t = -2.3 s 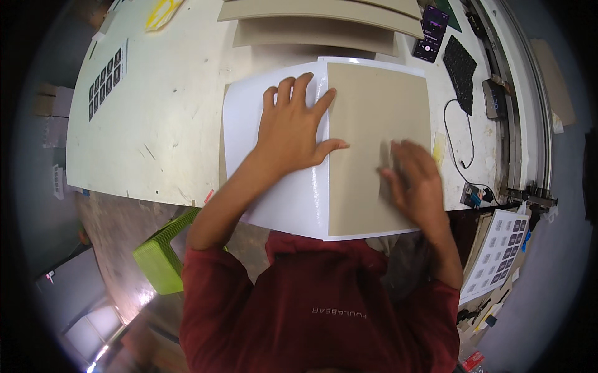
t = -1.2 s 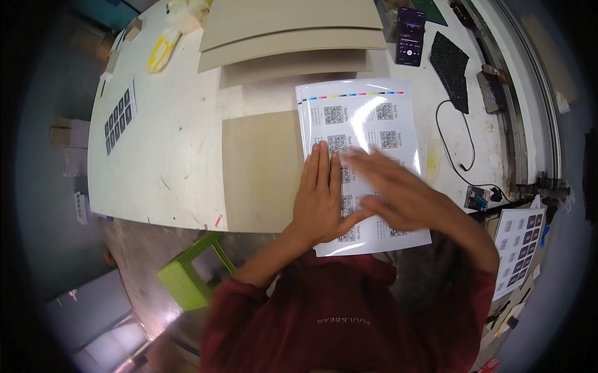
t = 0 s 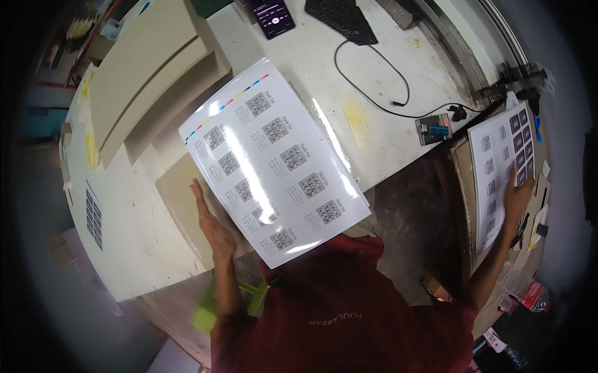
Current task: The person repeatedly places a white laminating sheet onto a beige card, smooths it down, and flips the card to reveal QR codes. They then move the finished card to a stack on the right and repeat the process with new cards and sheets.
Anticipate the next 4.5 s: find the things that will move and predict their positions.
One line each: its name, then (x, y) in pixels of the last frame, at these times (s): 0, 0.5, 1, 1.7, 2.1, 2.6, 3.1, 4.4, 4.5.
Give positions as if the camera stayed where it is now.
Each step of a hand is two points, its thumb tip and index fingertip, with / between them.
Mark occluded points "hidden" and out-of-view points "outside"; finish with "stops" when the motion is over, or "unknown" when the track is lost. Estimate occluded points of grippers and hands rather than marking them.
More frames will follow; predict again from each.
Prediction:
glossy QR code sheet: (502, 168) (491, 171) hidden outside outside outside (192, 211) (227, 195) (227, 195)
beige cardboard sheet: (145, 65) (145, 65) (145, 65) (145, 65) (145, 65) (145, 65) (145, 65) (109, 92) (115, 34)
left hand: (215, 206)/(200, 182) (193, 185)/(179, 172) (245, 158)/(192, 91) outside outside unknown
right hand: (509, 170)/(526, 171) (516, 192)/(522, 212) (576, 225)/(577, 225) (536, 31)/(530, 34) (542, 42)/(550, 44) (504, 12)/outside (262, 44)/(237, 29) (130, 72)/(103, 50) (130, 63)/(104, 35)

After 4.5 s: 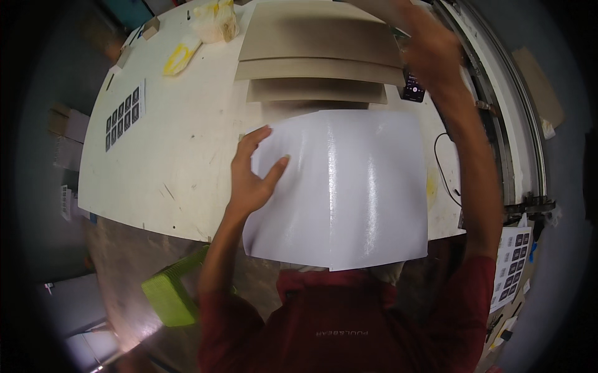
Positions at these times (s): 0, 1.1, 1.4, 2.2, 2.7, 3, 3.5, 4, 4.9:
glossy QR code sheet: (335, 189) (321, 192) (322, 192) (323, 193) (321, 196) (320, 192) (324, 190) (371, 194) (364, 187)
beige cardboard sheet: (378, 9) (382, 190) (383, 191) (380, 188) (373, 189) (373, 188) (373, 188) hidden hidden
left hand: (280, 160)/(266, 130) (330, 151)/(330, 125) (331, 152)/(330, 126) (337, 173)/(328, 123) (337, 175)/(326, 122) (302, 267)/(276, 232) (357, 234)/(317, 180) (375, 230)/(348, 173) (365, 186)/(334, 142)
right hand: (373, 39)/(377, 1) (430, 194)/(427, 186) (431, 194)/(428, 185) (430, 192)/(428, 184) (387, 214)/(391, 194) (379, 219)/(382, 197) (402, 214)/(399, 194) (355, 172)/(361, 131) (382, 251)/(390, 213)

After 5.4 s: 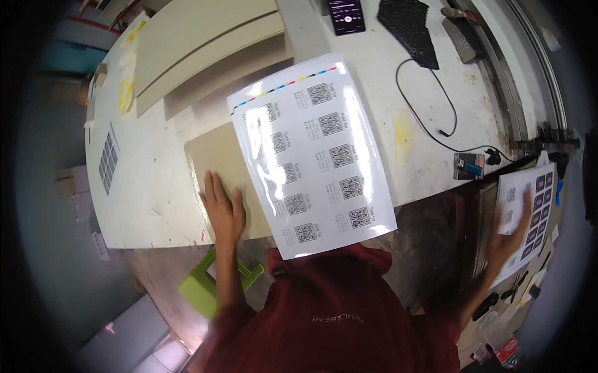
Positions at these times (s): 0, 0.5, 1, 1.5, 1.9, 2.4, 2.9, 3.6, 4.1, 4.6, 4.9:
glossy QR code sheet: (526, 219) (517, 227) (577, 254) hidden (546, 44) (519, 19) hidden (262, 171) (265, 175) stops
beige cardboard sheet: (196, 33) (196, 33) (196, 33) (196, 33) (196, 33) (196, 33) (196, 33) (196, 33) (187, 24) outside (368, 80)
left hand: (238, 188)/(215, 172) (219, 169)/(196, 148) (389, 145)/(405, 95) (511, 87)/(516, 68) (515, 30)/(497, 21) outside unknown
right hand: (499, 211)/(523, 198) (524, 256)/(530, 271) unknown

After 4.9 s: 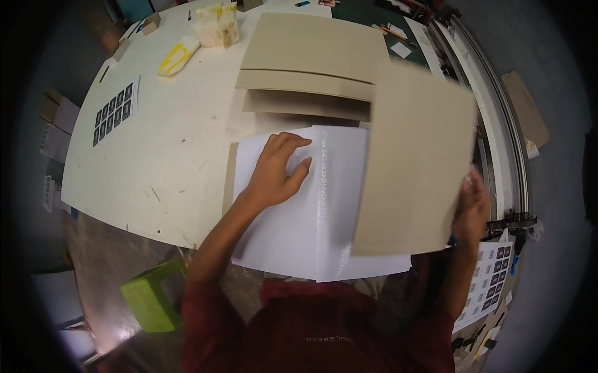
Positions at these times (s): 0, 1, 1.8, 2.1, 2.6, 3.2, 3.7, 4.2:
glossy QR code sheet: (318, 205) (312, 206) (312, 205) (309, 205) (366, 201) (358, 201) (352, 198) (369, 213)
beige cardboard sheet: (416, 159) (367, 202) (361, 202) (361, 202) hidden hidden hidden hidden
left hand: (305, 162)/(307, 141) (316, 164)/(322, 149) (322, 239)/(315, 181) (264, 269)/(219, 252) (356, 242)/(325, 184) (353, 245)/(322, 188) (348, 240)/(320, 185) (275, 206)/(258, 181)
right hand: (466, 180)/(469, 168) (413, 205)/(413, 190) (366, 236)/(371, 212) (362, 240)/(369, 214) (432, 216)/(438, 192) (343, 247)/(340, 209) (366, 260)/(380, 218) (488, 299)/(487, 311)

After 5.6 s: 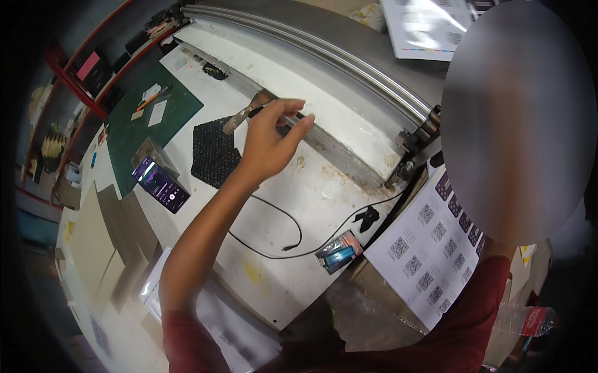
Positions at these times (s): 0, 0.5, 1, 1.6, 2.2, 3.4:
glossy QR code sheet: (439, 26) (306, 61) (126, 129) (130, 354) (190, 334) (180, 347)
beige cardboard sheet: (92, 238) (92, 238) (92, 238) (92, 238) (92, 238) (185, 268)
left hand: (309, 122)/(300, 104) (260, 88)/(243, 91) (53, 161)/(65, 137) unknown
right hand: (499, 60)/(499, 59) (463, 54)/(469, 60) (330, 118)/(312, 94) (123, 261)/(95, 235) (173, 281)/(159, 265) (198, 276)/(199, 244)

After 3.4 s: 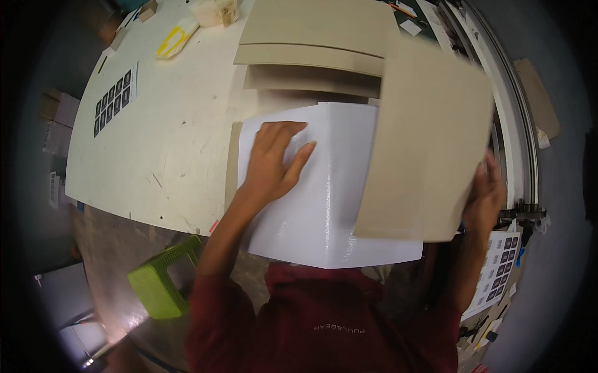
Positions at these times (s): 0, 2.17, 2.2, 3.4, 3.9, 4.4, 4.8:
glossy QR code sheet: (325, 186) (322, 187) (322, 187) (370, 185) (365, 184) (381, 198) (381, 198)
glossy QR code sheet: (497, 270) (497, 270) (497, 270) (497, 270) (497, 270) (480, 280) (478, 279)
beige cardboard sheet: (428, 140) (373, 185) (373, 185) hidden hidden hidden hidden
left hand: (305, 146)/(302, 127) (309, 272)/(296, 211) (298, 265)/(282, 215) (365, 225)/(338, 167) (359, 222)/(337, 165) (280, 181)/(267, 154) (285, 151)/(271, 120)
right hand: (483, 163)/(483, 149) (375, 219)/(384, 196) (374, 220)/(383, 196) (351, 223)/(351, 180) (377, 245)/(392, 201) (488, 295)/(485, 311) (496, 311)/(494, 320)

